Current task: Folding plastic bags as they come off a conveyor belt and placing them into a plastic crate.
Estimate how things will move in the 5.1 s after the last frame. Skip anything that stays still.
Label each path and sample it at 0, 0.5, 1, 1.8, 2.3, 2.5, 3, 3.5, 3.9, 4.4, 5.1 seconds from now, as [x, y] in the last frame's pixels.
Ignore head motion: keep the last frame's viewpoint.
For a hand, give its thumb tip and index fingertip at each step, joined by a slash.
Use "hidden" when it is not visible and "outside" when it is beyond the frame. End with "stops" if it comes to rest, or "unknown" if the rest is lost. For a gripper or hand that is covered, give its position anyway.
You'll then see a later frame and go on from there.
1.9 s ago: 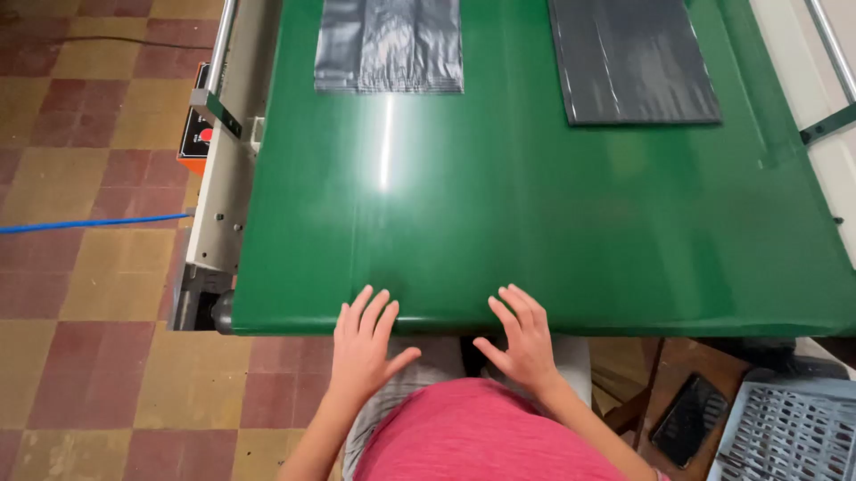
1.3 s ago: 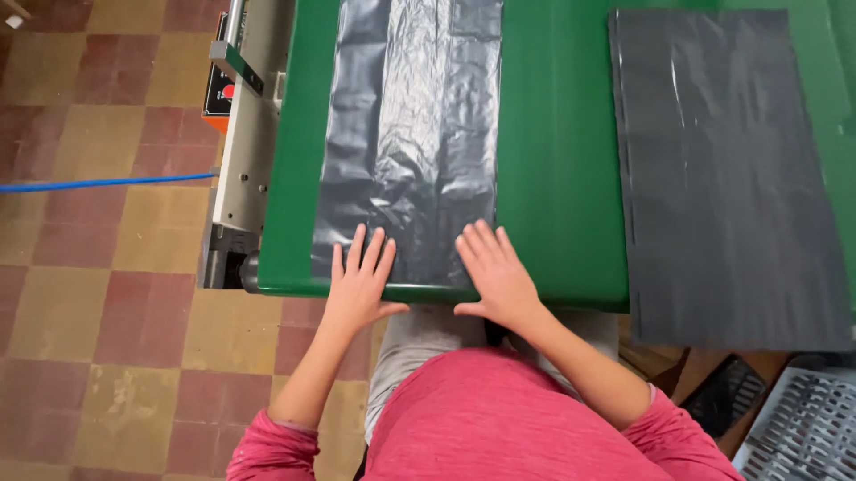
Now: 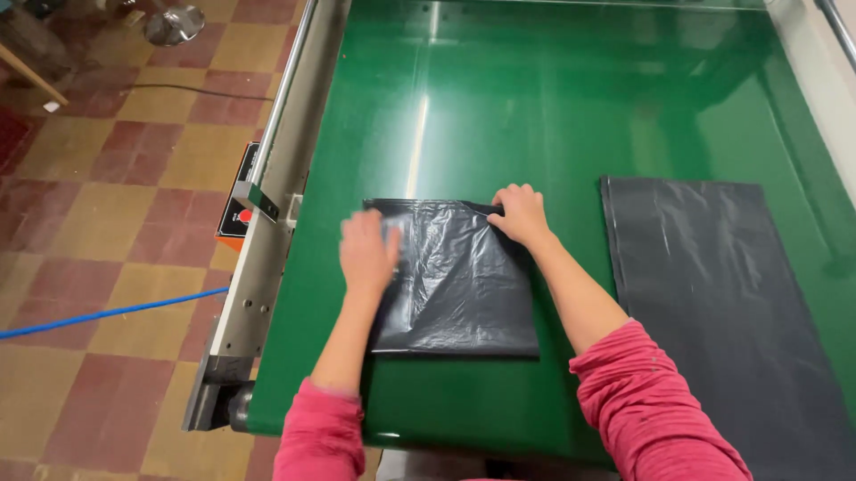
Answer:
black plastic bag: [452, 278] [438, 304] [456, 326] stops
black plastic bag: [722, 321] [722, 321] [722, 321] [722, 321] [742, 354] [741, 367] [693, 306] [701, 312] [715, 326] [724, 368] [731, 373]
left hand: [396, 230]/[378, 214] [340, 275]/[363, 273] [414, 426]/[403, 421] [460, 342]/[430, 342] outside outside [679, 229]/[661, 223] [661, 248]/[687, 269] [689, 321]/[645, 277] [730, 369]/[703, 391] [693, 397]/[681, 388]
right hand: [490, 220]/[498, 203] [495, 352]/[489, 347] [432, 428]/[419, 404] outside outside outside [818, 265]/outside [832, 272]/[841, 264] [825, 402]/[825, 389] [694, 429]/[696, 427] [766, 415]/[769, 401]

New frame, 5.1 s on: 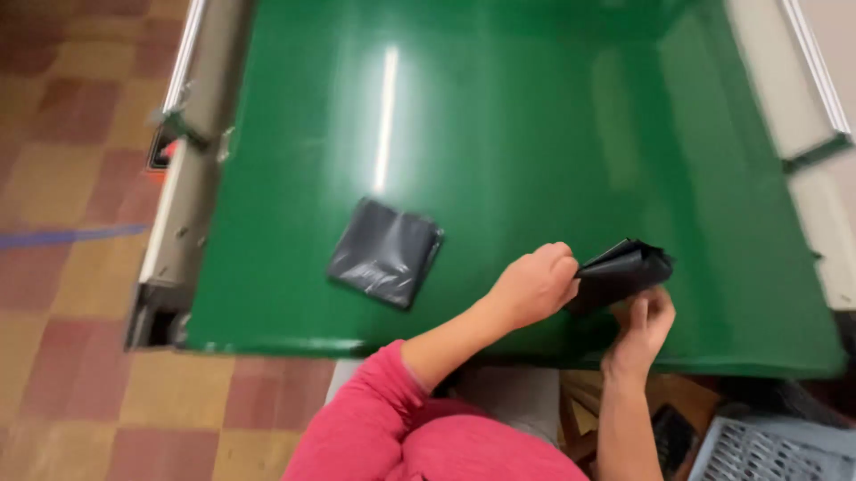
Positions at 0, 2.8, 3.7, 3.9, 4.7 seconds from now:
black plastic bag: hidden outside outside outside [617, 238]
left hand: [570, 271]/[561, 265] [424, 323]/[425, 316] [513, 377]/[537, 323] [527, 398]/[553, 332] [535, 186]/[541, 194]
right hand: [637, 294]/[642, 285] outside [597, 378]/[648, 335] [611, 393]/[664, 349] [725, 257]/[735, 244]

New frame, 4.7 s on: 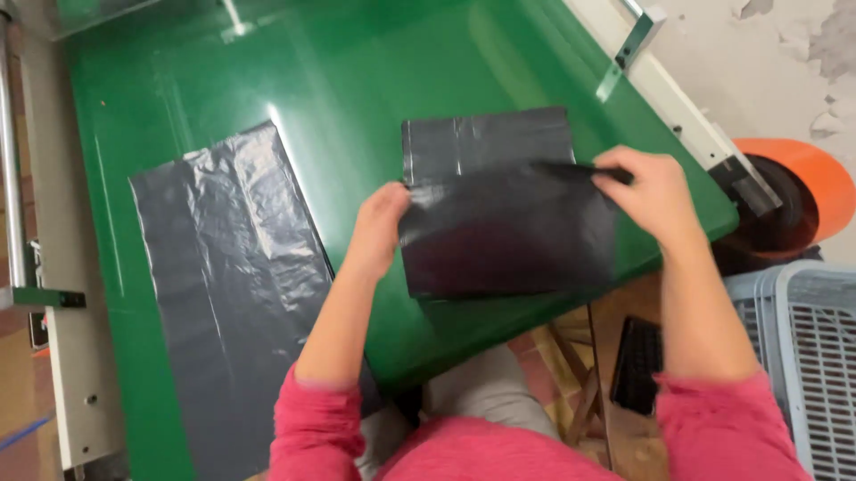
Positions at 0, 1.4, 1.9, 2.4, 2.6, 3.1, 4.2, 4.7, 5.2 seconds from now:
black plastic bag: [502, 211] [494, 216] [485, 269] [499, 271] [507, 262] stops
black plastic bag: [241, 301] [241, 301] [241, 301] [241, 301] [241, 301] [147, 439] [247, 362] [244, 407] [246, 418]
left hand: [409, 202]/[419, 205] [434, 234]/[409, 206] [464, 300]/[456, 309] [452, 271]/[432, 275] [392, 341]/[368, 325] outside [203, 351]/[193, 342] [137, 418]/[187, 389] [229, 480]/[212, 473]
right hand: [596, 182]/[598, 168] [560, 240]/[551, 228] [476, 339]/[463, 323] [529, 297]/[521, 289] [508, 354]/[519, 328] [336, 480]/[309, 473] [281, 276]/[276, 265] [326, 396]/[315, 401] [324, 418]/[306, 407]

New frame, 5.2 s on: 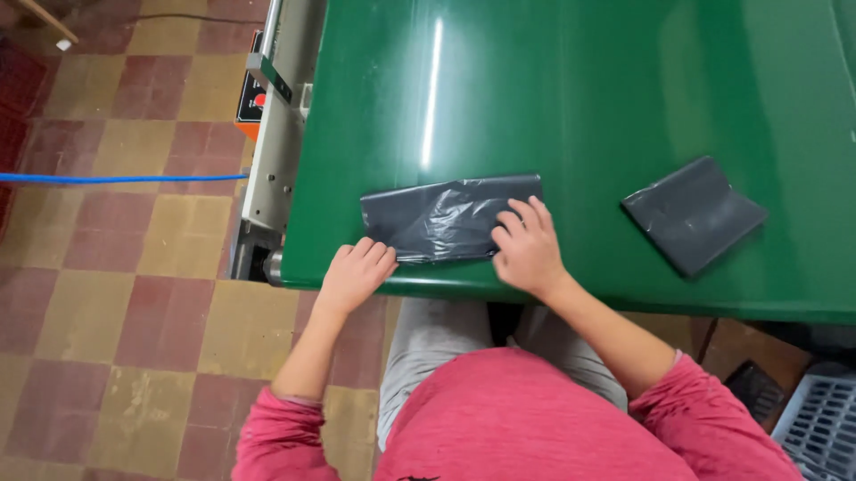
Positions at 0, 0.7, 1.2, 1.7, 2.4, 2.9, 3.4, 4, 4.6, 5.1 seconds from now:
black plastic bag: [451, 219] [490, 226] [561, 228] [723, 194] [796, 210] outside outside stops
black plastic bag: hidden hidden hidden hidden hidden hidden hidden outside outside [780, 244]
left hand: [395, 273]/[387, 259] [474, 210]/[453, 216] [573, 210]/[556, 206] [743, 158]/[725, 143] outside unknown
right hand: [499, 257]/[491, 240] [531, 230]/[519, 226] [620, 236]/[666, 208] [791, 188]/[851, 171] outside outside outside [788, 388]/outside [753, 397]/[784, 399] [791, 394]/[853, 384]

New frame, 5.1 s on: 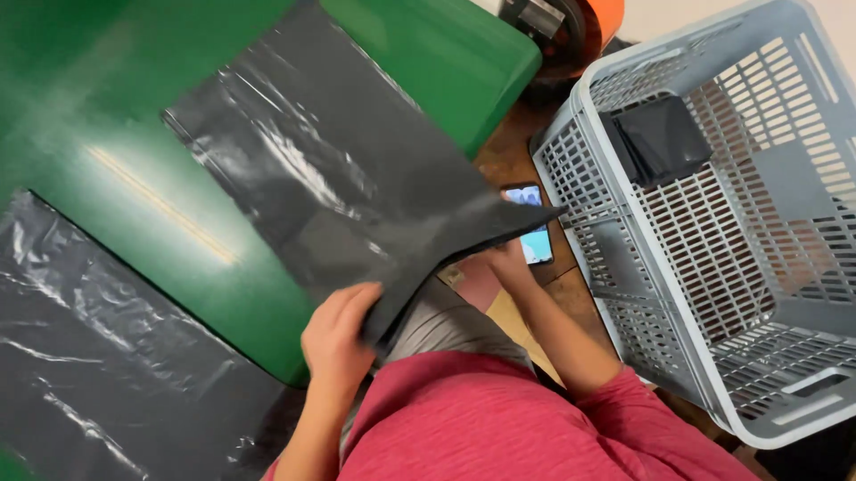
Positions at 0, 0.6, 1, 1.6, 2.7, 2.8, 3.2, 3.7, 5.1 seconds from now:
black plastic bag: [341, 180] [330, 161] [329, 139] [312, 130] [327, 196] [331, 201] [331, 205] [301, 256] [301, 256]
black plastic bag: [114, 361] [114, 361] [114, 361] [114, 361] [114, 361] [114, 361] [114, 361] [142, 368] [206, 339]
left hand: [365, 320]/[374, 289] [225, 161]/[215, 165] [226, 131]/[211, 135] [262, 116]/[236, 111] [320, 270]/[310, 269] [317, 253]/[316, 256] [291, 211]/[283, 222] outside outside
right hand: [475, 243]/[492, 201] [362, 110]/[370, 90] [362, 77]/[374, 62] [332, 65]/[325, 36] [337, 267]/[313, 249] [353, 269]/[329, 260] [365, 212]/[353, 205] [291, 422]/[253, 428] [104, 309]/[83, 284]

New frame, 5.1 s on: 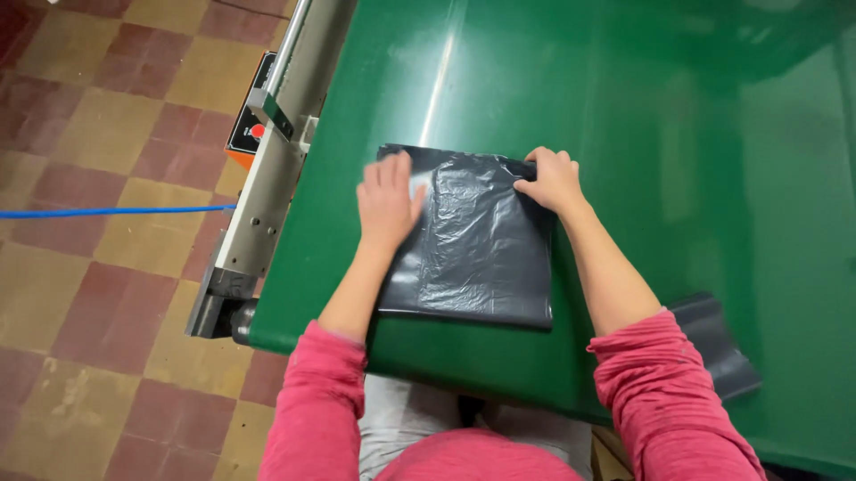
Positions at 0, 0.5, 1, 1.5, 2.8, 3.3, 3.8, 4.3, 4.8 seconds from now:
black plastic bag: [468, 238] [452, 253] [463, 261] [480, 278] [779, 339] outside outside outside outside
left hand: [427, 190]/[408, 158] [334, 195]/[394, 211] [389, 318]/[386, 310] [435, 252]/[452, 290] [777, 316]/[760, 288] outside unknown
right hand: [518, 182]/[531, 155] [519, 303]/[513, 296] [456, 349]/[446, 319] [508, 328]/[502, 323] [814, 367]/outside outside outside outside outside

